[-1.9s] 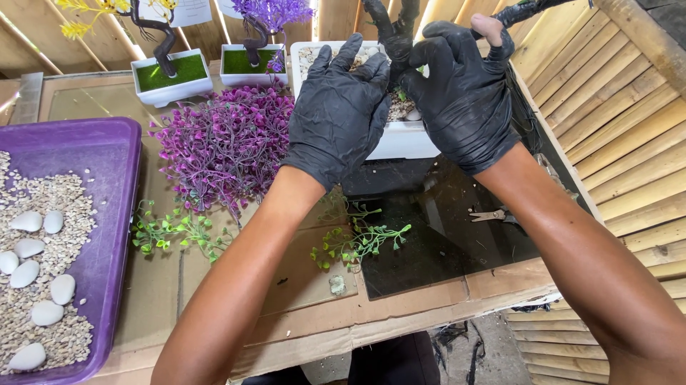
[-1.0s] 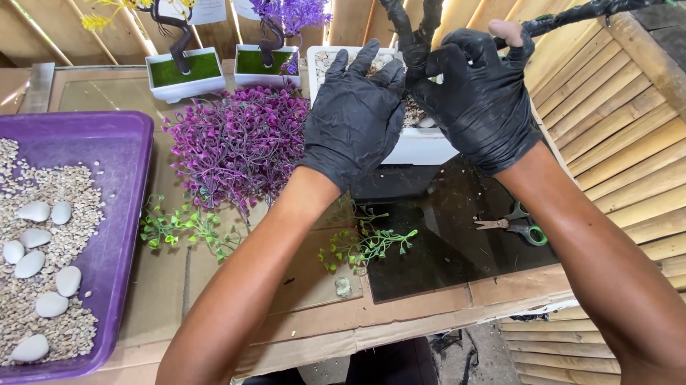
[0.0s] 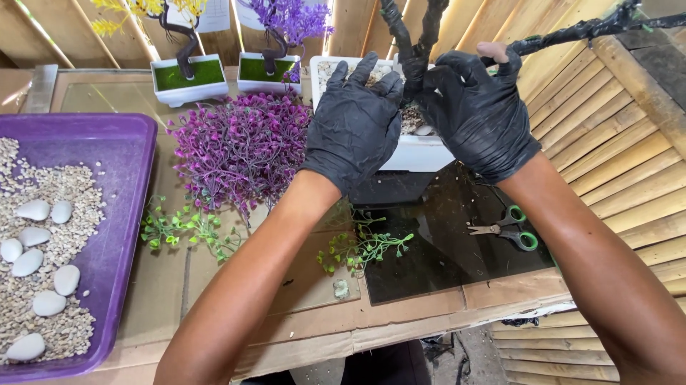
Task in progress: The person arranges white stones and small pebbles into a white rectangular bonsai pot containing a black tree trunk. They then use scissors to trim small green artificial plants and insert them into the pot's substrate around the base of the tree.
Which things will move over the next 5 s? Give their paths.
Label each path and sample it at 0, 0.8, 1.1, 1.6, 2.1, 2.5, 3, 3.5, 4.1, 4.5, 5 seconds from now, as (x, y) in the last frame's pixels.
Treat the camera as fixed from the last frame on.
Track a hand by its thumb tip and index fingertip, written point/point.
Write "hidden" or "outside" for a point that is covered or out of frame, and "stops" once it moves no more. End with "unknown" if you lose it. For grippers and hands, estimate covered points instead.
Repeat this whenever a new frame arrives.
green artificial leafy sprig: hidden hidden (418, 103) (466, 108) stops
green artificial leafy sprig: (350, 251) (350, 251) (350, 251) (350, 251) (350, 251) (350, 251) (353, 232) (370, 229) (324, 233) (318, 225) (309, 226)
left hand: (398, 119)/(408, 85) (399, 118)/(405, 79) (398, 121)/(406, 85) (399, 115)/(393, 83) (352, 126)/(355, 99) (268, 222)/(266, 202) (239, 280)/(250, 266) (286, 261)/(282, 230) (326, 226)/(322, 216) (308, 218)/(308, 211) (310, 227)/(316, 225)
right hand: (426, 85)/(427, 81) (424, 81)/(425, 82) (430, 84)/(436, 75) (481, 130)/(494, 98) (470, 154)/(481, 135) (367, 271)/(371, 249) (380, 236)/(377, 225) (388, 222)/(386, 215) (374, 249)/(371, 226) (393, 228)/(391, 208) (375, 262)/(378, 224)

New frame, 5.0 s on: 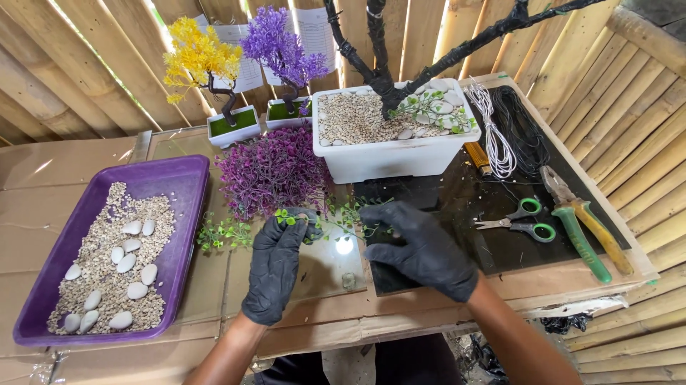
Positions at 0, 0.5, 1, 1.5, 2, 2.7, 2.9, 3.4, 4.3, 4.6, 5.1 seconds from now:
green artificial leafy sprig: (311, 221) (342, 215) (358, 178) (350, 95) (358, 101) (356, 103) (356, 102) (361, 104) (364, 101) (364, 104) (366, 107)
left hand: (305, 219)/(312, 218) (400, 228)/(390, 200) (410, 178)/(402, 172) (392, 91)/(379, 88) (387, 97)/(375, 92) (386, 98)/(380, 99) (389, 98)/(381, 98) (389, 93)/(388, 104) (395, 93)/(391, 97) (398, 101)/(387, 93) (396, 99)/(388, 99)
right hand: (360, 245)/(361, 213) (389, 222)/(394, 224) (421, 185)/(425, 175) (425, 94)/(432, 77) (408, 93)/(420, 79) (417, 91)/(420, 80) stops

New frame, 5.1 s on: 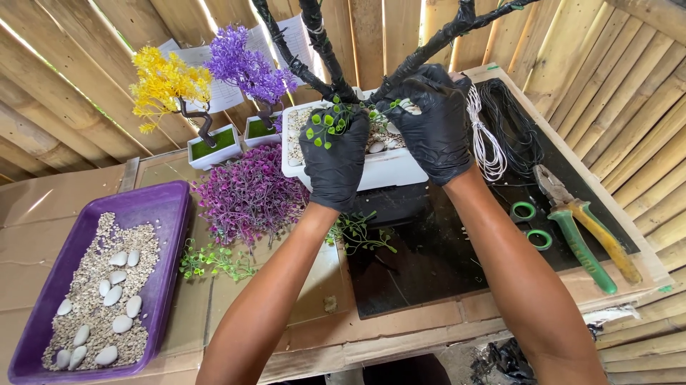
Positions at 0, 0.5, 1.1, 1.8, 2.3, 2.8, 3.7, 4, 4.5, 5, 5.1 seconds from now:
green artificial leafy sprig: (331, 122) (331, 126) (345, 126) (321, 129) (326, 139) (326, 139) hidden hidden hidden hidden hidden
left hand: (361, 111)/(355, 111) (360, 115)/(351, 109) (364, 110)/(362, 106) (340, 123)/(334, 119) (307, 141)/(302, 151) (301, 161)/(294, 164) (336, 121)/(348, 109) (339, 114)/(351, 106) (365, 108)/(356, 107) (376, 107)/(359, 110) (374, 106)/(358, 108)
right hand: (380, 100)/(384, 90) (379, 100)/(386, 92) (378, 100)/(385, 90) (412, 84)/(413, 82) (420, 129)/(422, 111) (372, 260)/(378, 248) stops

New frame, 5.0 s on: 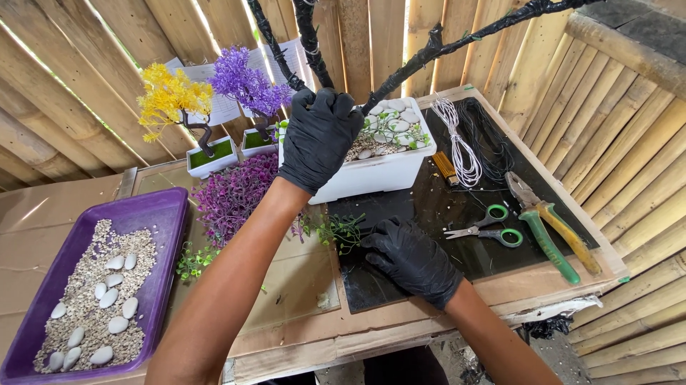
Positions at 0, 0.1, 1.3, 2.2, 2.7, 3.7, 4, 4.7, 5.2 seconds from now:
green artificial leafy sprig: hidden hidden (330, 136) (325, 146) (325, 146) (346, 137) (341, 135) (309, 144) (309, 144)
green artificial leafy sprig: (343, 232) (343, 232) (343, 232) (343, 232) (343, 232) (343, 232) (343, 232) (358, 245) (356, 231)
left hand: (364, 119)/(349, 121) (363, 118)/(349, 119) (309, 143)/(321, 121) (307, 169)/(303, 157) (318, 188)/(316, 165) (350, 163)/(341, 121) (348, 170)/(339, 135) (304, 204)/(306, 165) (308, 238)/(299, 209)
right hand: (362, 255)/(367, 248) (363, 255)/(368, 246) (366, 253)/(370, 246) (368, 252)/(370, 244) (367, 252)/(369, 244) (372, 244)/(375, 231) (379, 218)/(379, 205) (389, 248)/(390, 240) (399, 255)/(395, 224)

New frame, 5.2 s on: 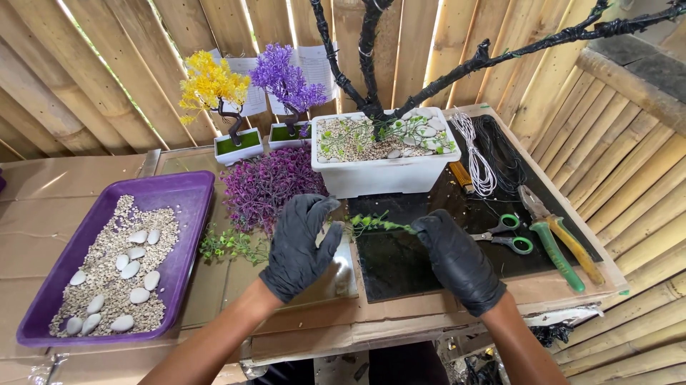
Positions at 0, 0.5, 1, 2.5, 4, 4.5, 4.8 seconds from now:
green artificial leafy sprig: (381, 224) (365, 222) (326, 187) hidden (366, 129) stops
small green artificial sprig: (357, 225) (369, 218) (363, 221) stops
left hand: (340, 224)/(336, 195) (360, 235)/(361, 227) (324, 165)/(328, 163) (325, 137)/(323, 133) (358, 134)/(358, 127) (361, 131)/(356, 130) (362, 129)/(358, 129)
right hand: (416, 252)/(416, 222) (364, 238)/(361, 229) (382, 216)/(387, 204) (425, 143)/(431, 133) (397, 133)/(403, 122) (397, 129)/(407, 112) (396, 130)/(406, 115)

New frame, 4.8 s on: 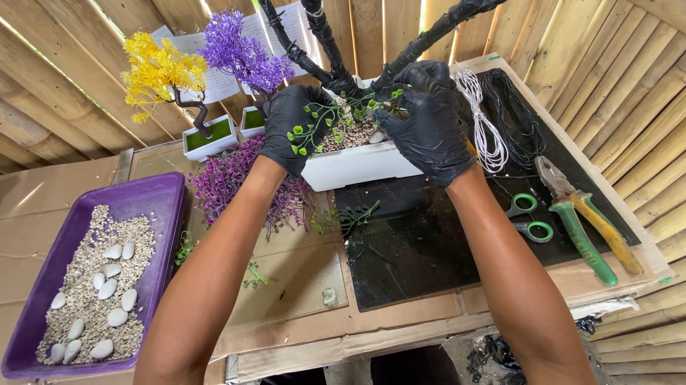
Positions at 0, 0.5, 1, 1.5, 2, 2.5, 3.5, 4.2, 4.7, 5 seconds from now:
left hand: (337, 108)/(332, 108) (336, 109)/(331, 108) (331, 110)/(330, 106) (336, 108)/(332, 109) (336, 106)/(329, 107) (333, 104)/(327, 103) (334, 104)/(327, 100) (339, 107)/(328, 102) (345, 106)/(331, 105) (339, 105)/(319, 106)

